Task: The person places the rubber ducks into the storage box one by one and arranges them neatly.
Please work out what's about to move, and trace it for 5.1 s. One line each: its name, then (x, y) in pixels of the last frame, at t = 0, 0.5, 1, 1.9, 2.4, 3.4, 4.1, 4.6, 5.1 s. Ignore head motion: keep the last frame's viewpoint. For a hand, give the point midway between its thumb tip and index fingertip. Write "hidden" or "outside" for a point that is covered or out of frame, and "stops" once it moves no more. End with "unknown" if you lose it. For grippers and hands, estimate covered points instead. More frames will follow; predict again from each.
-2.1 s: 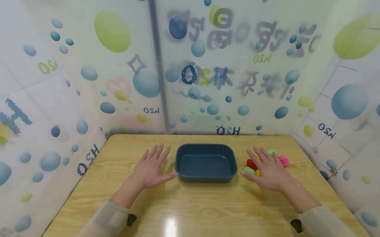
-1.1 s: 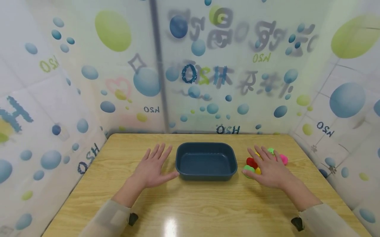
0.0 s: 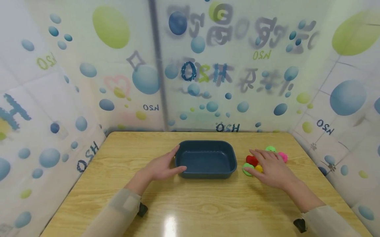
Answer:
yellow rubber duck: (259, 169) (259, 169) (260, 171) (261, 165) (244, 156) (205, 152) (190, 154) (186, 155) (186, 155)
right hand: (244, 159) (253, 160) (258, 171) (258, 166) (241, 156) (201, 153) (186, 154) stops

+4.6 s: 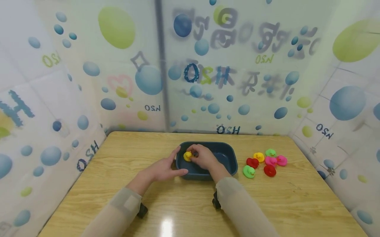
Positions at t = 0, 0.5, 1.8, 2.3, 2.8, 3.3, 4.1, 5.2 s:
right hand: (185, 156) (185, 155) (186, 155) (187, 154) (199, 149) (231, 157) (248, 172) (247, 167)

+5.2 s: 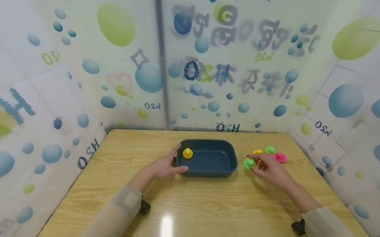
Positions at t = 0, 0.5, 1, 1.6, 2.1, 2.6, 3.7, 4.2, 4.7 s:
green rubber duck: (249, 163) (238, 158) (224, 155) (211, 152) (201, 150) (200, 153) stops
right hand: (246, 164) (235, 159) (222, 156) (208, 152) (197, 150) (196, 153) (196, 153) (196, 153) (209, 146)

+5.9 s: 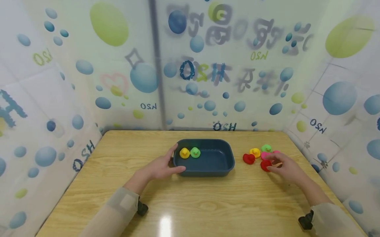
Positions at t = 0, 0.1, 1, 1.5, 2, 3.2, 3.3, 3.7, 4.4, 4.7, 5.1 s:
red rubber duck: (265, 165) (266, 165) (264, 168) (261, 169) (242, 155) (207, 147) (207, 148) (207, 151) stops
right hand: (262, 164) (263, 166) (261, 170) (258, 170) (241, 156) (205, 147) (205, 148) (205, 152) stops

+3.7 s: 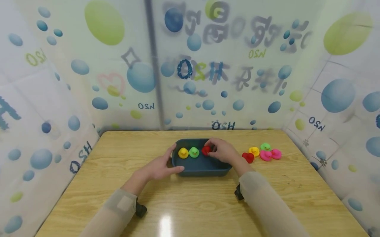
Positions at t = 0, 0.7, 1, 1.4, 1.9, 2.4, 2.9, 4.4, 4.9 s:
pink rubber duck: (265, 155) (265, 155) (265, 155) (265, 155) (265, 155) (265, 155) (265, 155) (264, 161) (263, 165)
right hand: (204, 151) (203, 152) (202, 152) (202, 151) (205, 149) (215, 142) (254, 147) (262, 163) (261, 168)

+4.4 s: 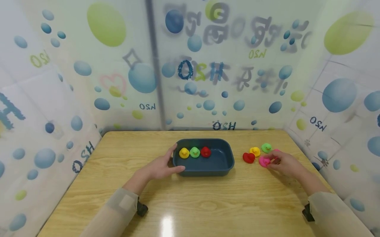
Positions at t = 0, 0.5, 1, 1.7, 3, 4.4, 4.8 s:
pink rubber duck: (265, 161) (264, 165) (258, 161) (229, 146) (216, 151) stops
right hand: (263, 164) (262, 168) (256, 163) (228, 147) (215, 152) stops

